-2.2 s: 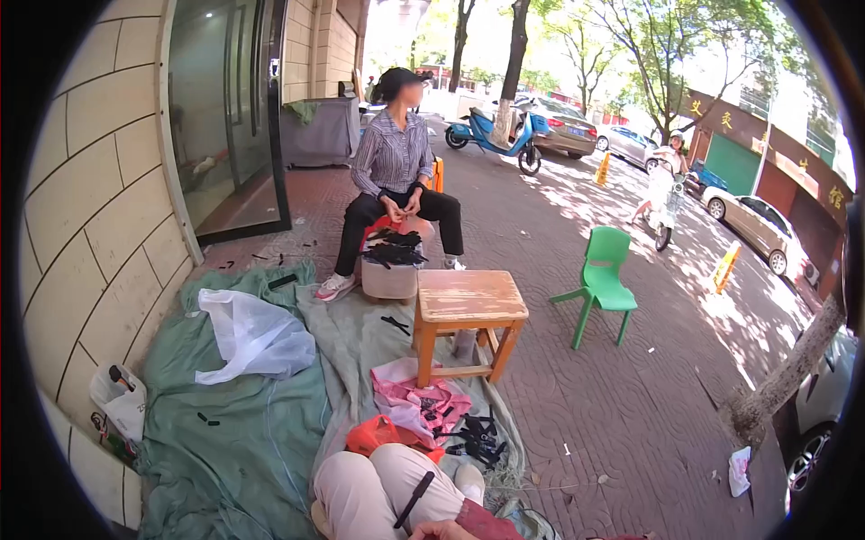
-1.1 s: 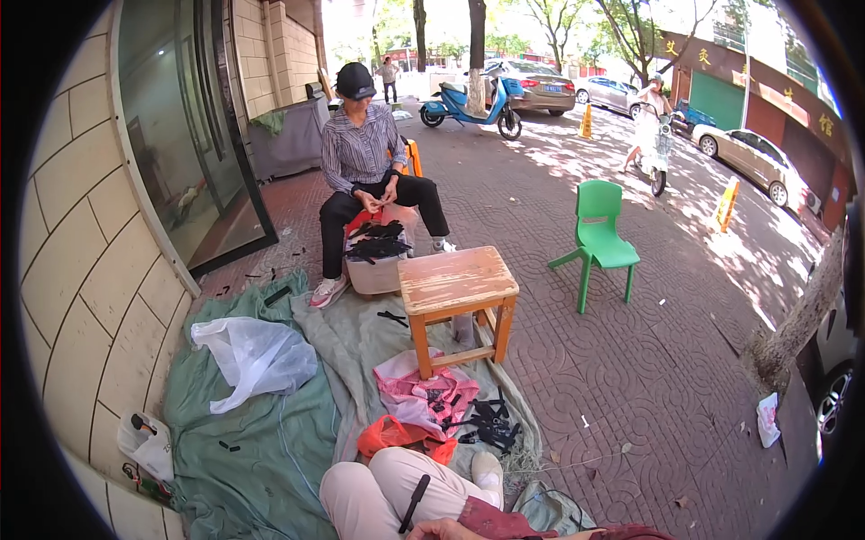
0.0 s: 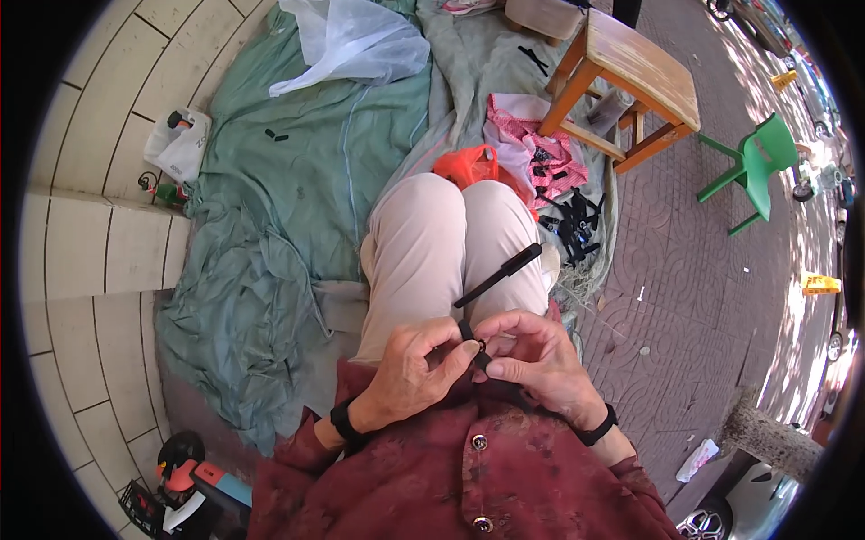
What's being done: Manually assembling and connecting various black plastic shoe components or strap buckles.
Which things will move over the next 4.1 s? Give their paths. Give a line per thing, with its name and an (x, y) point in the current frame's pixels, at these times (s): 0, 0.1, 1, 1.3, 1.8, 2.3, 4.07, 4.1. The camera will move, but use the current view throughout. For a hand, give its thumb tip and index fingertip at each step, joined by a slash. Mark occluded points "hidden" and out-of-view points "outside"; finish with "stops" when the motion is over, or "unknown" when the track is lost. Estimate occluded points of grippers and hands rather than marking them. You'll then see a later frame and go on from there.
left hand: (472, 345)/(461, 347) (470, 343)/(456, 346) (475, 338)/(456, 346) (476, 343)/(453, 351) (478, 336)/(450, 351) (483, 346)/(467, 353) (465, 354)/(448, 359) (464, 352)/(447, 358)
right hand: (492, 358)/(484, 339) (489, 358)/(482, 337) (494, 368)/(493, 354) (496, 373)/(495, 359) (495, 369)/(495, 359) (489, 358)/(489, 350) (471, 353)/(475, 344) (471, 351)/(473, 343)

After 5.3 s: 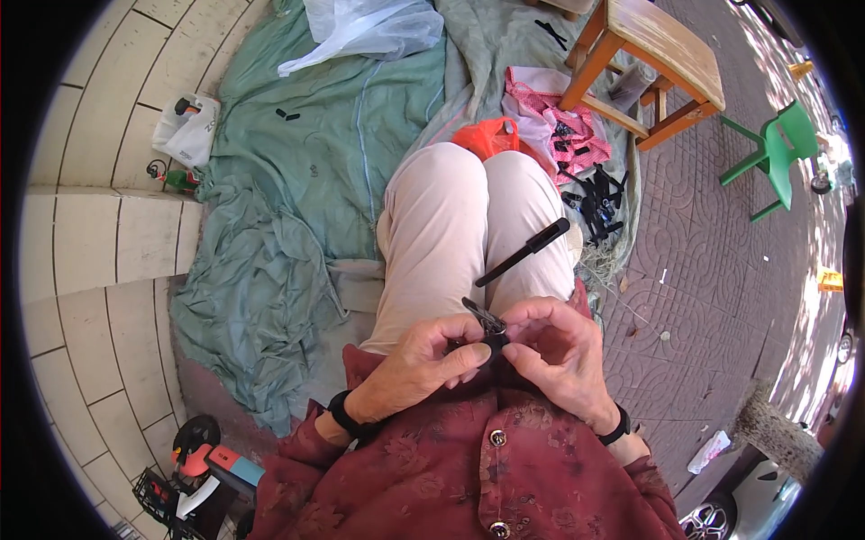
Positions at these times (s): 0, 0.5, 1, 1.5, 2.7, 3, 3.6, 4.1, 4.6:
black strap with metal buckle: (492, 329) (530, 346) (503, 347) (511, 367) (507, 368) (506, 366) (515, 376) (492, 361) (479, 354)
left hand: (487, 349)/(483, 358) (423, 341)/(427, 351) (486, 335)/(478, 350) (488, 348)/(490, 381) (494, 347)/(483, 354) (493, 344)/(481, 351) (491, 353)/(485, 353) (492, 372)/(483, 363) (484, 362)/(474, 356)
right hand: (509, 347)/(509, 320) (537, 338)/(531, 332) (522, 347)/(517, 325) (510, 378)/(523, 361) (517, 371)/(516, 360) (513, 366)/(512, 359) (508, 353)/(505, 339) (502, 360)/(496, 352) (490, 353)/(486, 347)

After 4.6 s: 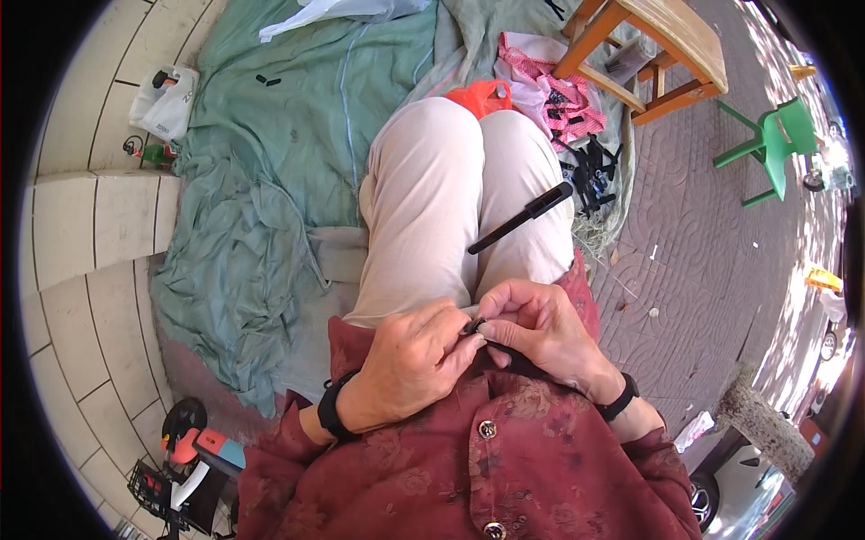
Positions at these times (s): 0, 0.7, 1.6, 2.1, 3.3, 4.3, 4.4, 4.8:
black strap with metal buckle: (474, 328) (480, 308) (485, 315) (488, 328) (483, 360) (481, 370) (480, 368) (496, 336)
left hand: (480, 336)/(469, 330) (473, 314)/(467, 305) (476, 326)/(488, 323) (478, 335)/(495, 327) (467, 345)/(478, 338) (476, 342)/(484, 366) (472, 337)/(486, 364) (482, 336)/(492, 352)
right hand: (486, 327)/(481, 320) (506, 325)/(500, 284) (517, 337)/(512, 310) (516, 346)/(516, 321) (516, 372)/(523, 350) (516, 377)/(521, 360) (517, 376)/(521, 358) (511, 352)/(517, 329)

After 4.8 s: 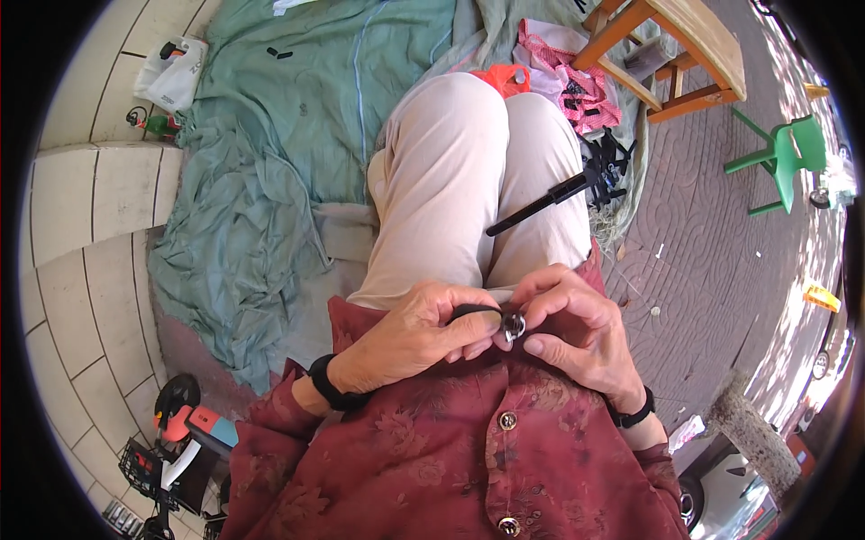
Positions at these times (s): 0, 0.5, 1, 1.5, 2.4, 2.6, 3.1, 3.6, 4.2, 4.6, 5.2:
black strap with metal buckle: (511, 323) (535, 306) (547, 305) (527, 318) (528, 265) (535, 266) (536, 287) (534, 286) (534, 265) (525, 275) (527, 233)
left hand: (497, 322)/(506, 340) (499, 308)/(497, 308) (540, 327)/(514, 321) (525, 332)/(523, 328) (521, 244)/(528, 254) (521, 238)/(504, 261) (521, 247)/(499, 275) (525, 249)/(492, 274) (520, 235)/(486, 264) (535, 277)/(502, 272) (533, 238)/(507, 243)
right hand: (525, 340)/(533, 317) (558, 291)/(538, 288) (551, 293)/(534, 296) (563, 276)/(538, 296) (529, 285)/(533, 248) (542, 287)/(547, 248) (550, 291)/(546, 272) (544, 284)/(543, 269) (545, 267)/(544, 251) (532, 257)/(533, 253) (554, 254)/(549, 249)

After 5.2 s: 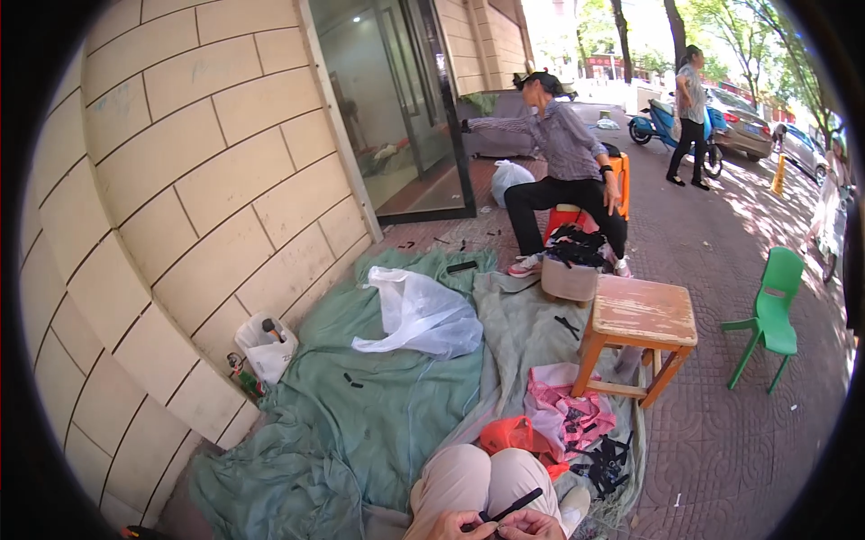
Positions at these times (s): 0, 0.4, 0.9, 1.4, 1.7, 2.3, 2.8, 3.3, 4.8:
black strap with metal buckle: (488, 521) hidden hidden hidden hidden hidden hidden (455, 537) (492, 534)
left hand: (492, 523)/(481, 528) (482, 518)/(472, 528) (480, 517)/(471, 524) (488, 517)/(482, 521) (482, 520)/(474, 520) (481, 521)/(471, 523) (485, 518)/(476, 520) (467, 539)/outside (485, 521)/(473, 531)
right hand: (503, 529)/(501, 527) (489, 520)/(488, 520) (485, 521)/(484, 520) (495, 521)/(495, 522) (491, 527)/(490, 528) (482, 529)/(483, 529) (488, 531)/(489, 530) outside (499, 538)/(501, 532)

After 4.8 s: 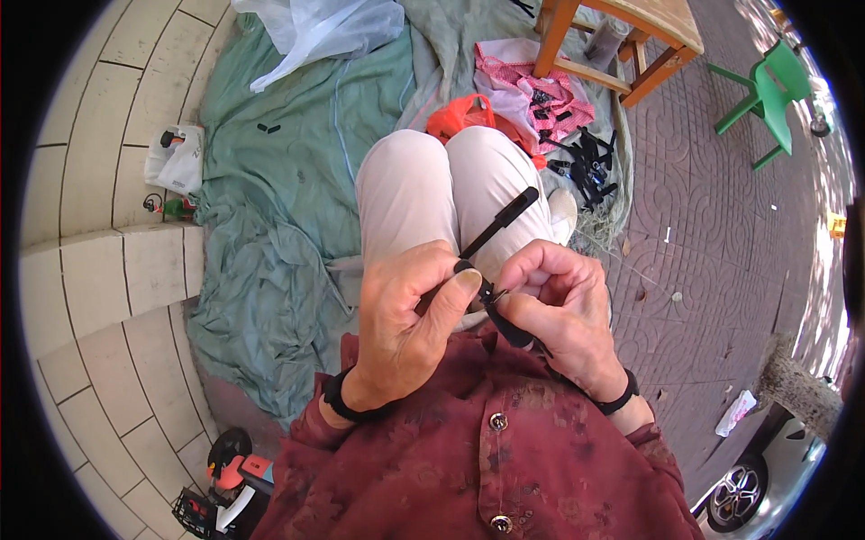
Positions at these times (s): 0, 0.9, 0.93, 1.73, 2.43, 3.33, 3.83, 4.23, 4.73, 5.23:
black strap with metal buckle: (489, 297) (471, 281) (467, 279) (442, 262) (456, 279) (475, 281) (487, 281) (475, 297) (466, 316) (454, 247)
left hand: (473, 275)/(456, 295) (470, 285)/(459, 295) (465, 289)/(452, 301) (448, 271)/(437, 266) (478, 298)/(457, 294) (467, 257)/(447, 266) (468, 284)/(467, 299) (445, 292)/(459, 313) (425, 282)/(429, 309) (454, 253)/(454, 292)
right hand: (500, 299)/(503, 289) (490, 289)/(486, 278) (487, 289)/(482, 278) (461, 269)/(467, 267) (476, 292)/(486, 290) (498, 267)/(487, 251) (496, 294)/(499, 266) (493, 316)/(501, 284) (489, 343)/(495, 307) (465, 271)/(484, 249)

